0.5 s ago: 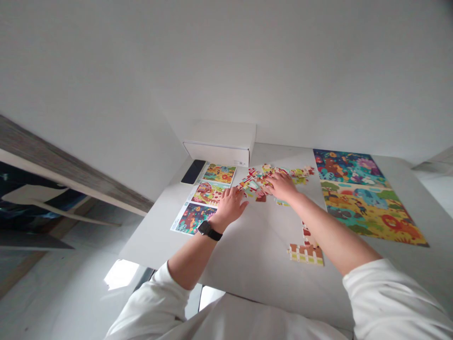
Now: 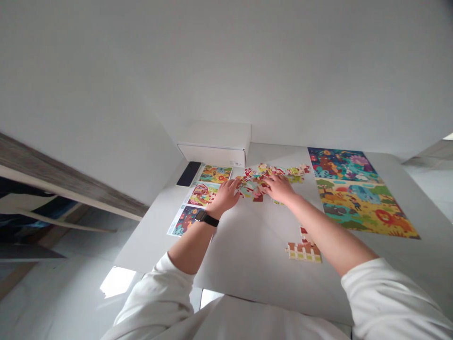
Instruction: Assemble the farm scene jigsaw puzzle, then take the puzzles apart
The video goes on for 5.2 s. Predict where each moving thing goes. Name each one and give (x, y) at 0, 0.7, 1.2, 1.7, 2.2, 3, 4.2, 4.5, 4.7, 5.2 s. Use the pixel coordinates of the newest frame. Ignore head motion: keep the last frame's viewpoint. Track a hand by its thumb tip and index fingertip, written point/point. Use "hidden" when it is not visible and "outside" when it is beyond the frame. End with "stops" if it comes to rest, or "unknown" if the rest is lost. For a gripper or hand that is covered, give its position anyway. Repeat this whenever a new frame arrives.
left hand: (237, 192)/(241, 179) (252, 201)/(253, 191) (259, 200)/(261, 193) (255, 199)/(259, 194) (256, 193)/(260, 187) (249, 204)/(254, 196) (244, 203)/(249, 195) stops
right hand: (264, 187)/(262, 180) (288, 185)/(284, 180) (287, 190)/(282, 184) (288, 191)/(283, 187) (290, 180)/(290, 173) (297, 182)/(295, 177) (313, 189)/(303, 184) (297, 180)/(289, 171) (287, 176)/(280, 169) (275, 175)/(265, 168)

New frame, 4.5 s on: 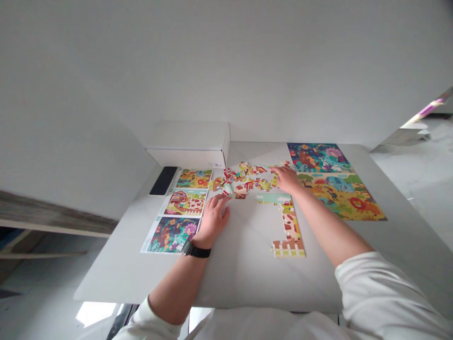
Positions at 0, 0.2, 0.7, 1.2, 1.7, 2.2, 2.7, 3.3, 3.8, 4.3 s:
left hand: (226, 207)/(231, 198) (226, 207)/(231, 198) (226, 206)/(231, 197) (228, 208)/(234, 199) (227, 208)/(232, 199) (226, 208)/(232, 204) (220, 206)/(220, 194) (224, 205)/(225, 195) (221, 206)/(219, 195) (222, 206)/(221, 194)
right hand: (279, 177)/(271, 168) (269, 174)/(262, 167) (257, 174)/(247, 168) (262, 183)/(252, 182) (251, 189)/(247, 183) (253, 188)/(250, 184) (241, 191)/(229, 188) (243, 182)/(237, 173) (235, 185)/(224, 179) (243, 189)/(233, 182)

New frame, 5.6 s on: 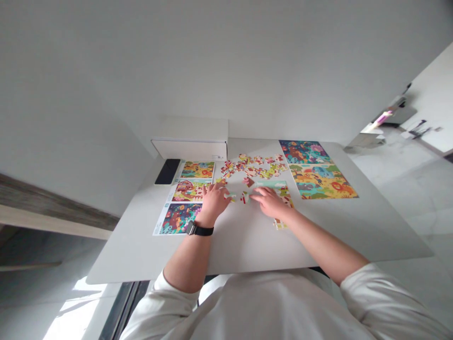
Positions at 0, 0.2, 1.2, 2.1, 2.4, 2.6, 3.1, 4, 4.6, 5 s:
pale blue sky puzzle piece: (230, 198) (230, 199) (228, 201) (253, 187) (256, 188) (245, 186) (248, 185) (254, 184) stops
sky and red roof puzzle piece: (245, 197) (245, 199) (245, 196) (262, 185) (267, 187) (282, 176) (276, 180) (276, 181) stops
left hand: (229, 198)/(229, 196) (227, 200)/(232, 194) (228, 204)/(229, 197) (263, 186)/(256, 183) (258, 182)/(254, 180) (238, 174)/(237, 173) (251, 194)/(253, 185) (257, 190)/(259, 183) (249, 187)/(254, 184) (247, 187)/(252, 184)
right hand: (261, 202)/(249, 197) (261, 202)/(249, 199) (257, 205)/(246, 203) (264, 189)/(260, 183) (270, 188)/(270, 181) (284, 179)/(284, 173) (279, 182)/(278, 172) (273, 184)/(272, 176) (278, 184)/(276, 174) (276, 186)/(273, 177)

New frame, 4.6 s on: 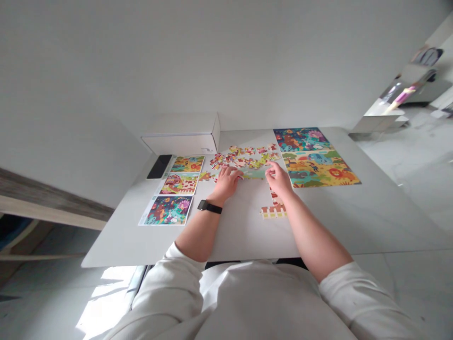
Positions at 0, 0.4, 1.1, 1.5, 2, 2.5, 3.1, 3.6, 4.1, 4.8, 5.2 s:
sky and red roof puzzle piece: (264, 170) (261, 171) (235, 173) (228, 175) (229, 175) (220, 175) stops
fence pattern puzzle piece: hidden hidden hidden hidden hidden hidden (284, 155) (279, 153) (271, 165) (258, 188) (258, 186)
left hand: (237, 178)/(243, 175) (236, 178)/(242, 176) (240, 181)/(247, 179) (244, 185)/(248, 179) (248, 187)/(250, 178) (240, 177)/(243, 175) (247, 190)/(249, 188) (247, 192)/(249, 187) (249, 185)/(251, 182) (257, 191)/(253, 190) (254, 186)/(250, 188)
right hand: (267, 173)/(265, 164) (265, 176)/(262, 167) (268, 177)/(263, 170) (273, 189)/(271, 182) (274, 185)/(272, 179) (280, 174)/(276, 171) (284, 156)/(282, 153) (277, 160)/(275, 154) (272, 164)/(274, 161) (260, 189)/(261, 184) (265, 181)/(263, 182)

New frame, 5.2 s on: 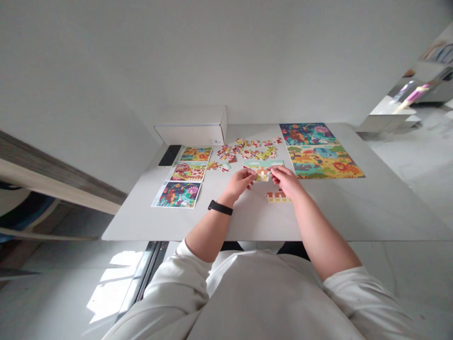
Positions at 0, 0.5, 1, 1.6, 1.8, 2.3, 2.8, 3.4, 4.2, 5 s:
fence pattern puzzle piece: (263, 175) (260, 175) (261, 180) (263, 186) (261, 194) (262, 198) stops
left hand: (259, 174)/(254, 176) (259, 175)/(255, 173) (260, 177)/(257, 174) (259, 191)/(264, 184) (258, 198)/(263, 192) (259, 203)/(264, 198) (260, 201)/(264, 199) (235, 168)/(234, 169) (215, 169)/(217, 165) (218, 173)/(224, 170)
right hand: (269, 169)/(267, 171) (262, 177)/(266, 178) (263, 176)/(264, 175) (268, 172)/(269, 173) (274, 166)/(274, 169) (276, 166)/(274, 168) (274, 168)/(273, 169) (262, 195)/(262, 192) (265, 181)/(262, 181) (271, 173)/(267, 168)

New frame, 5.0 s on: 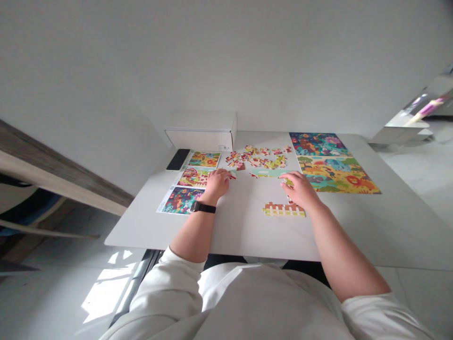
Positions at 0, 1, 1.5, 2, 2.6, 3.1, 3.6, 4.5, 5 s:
left hand: (226, 180)/(232, 176) (225, 176)/(226, 169) (274, 211)/(277, 200) (277, 195)/(279, 187) (233, 176)/(233, 172) (238, 173)/(236, 164) (237, 173)/(233, 166) (255, 174)/(258, 166) (248, 170)/(250, 167)
right hand: (282, 183)/(278, 178) (284, 183)/(279, 177) (285, 184)/(279, 177) (286, 178)/(282, 175) (287, 177)/(283, 179) stops

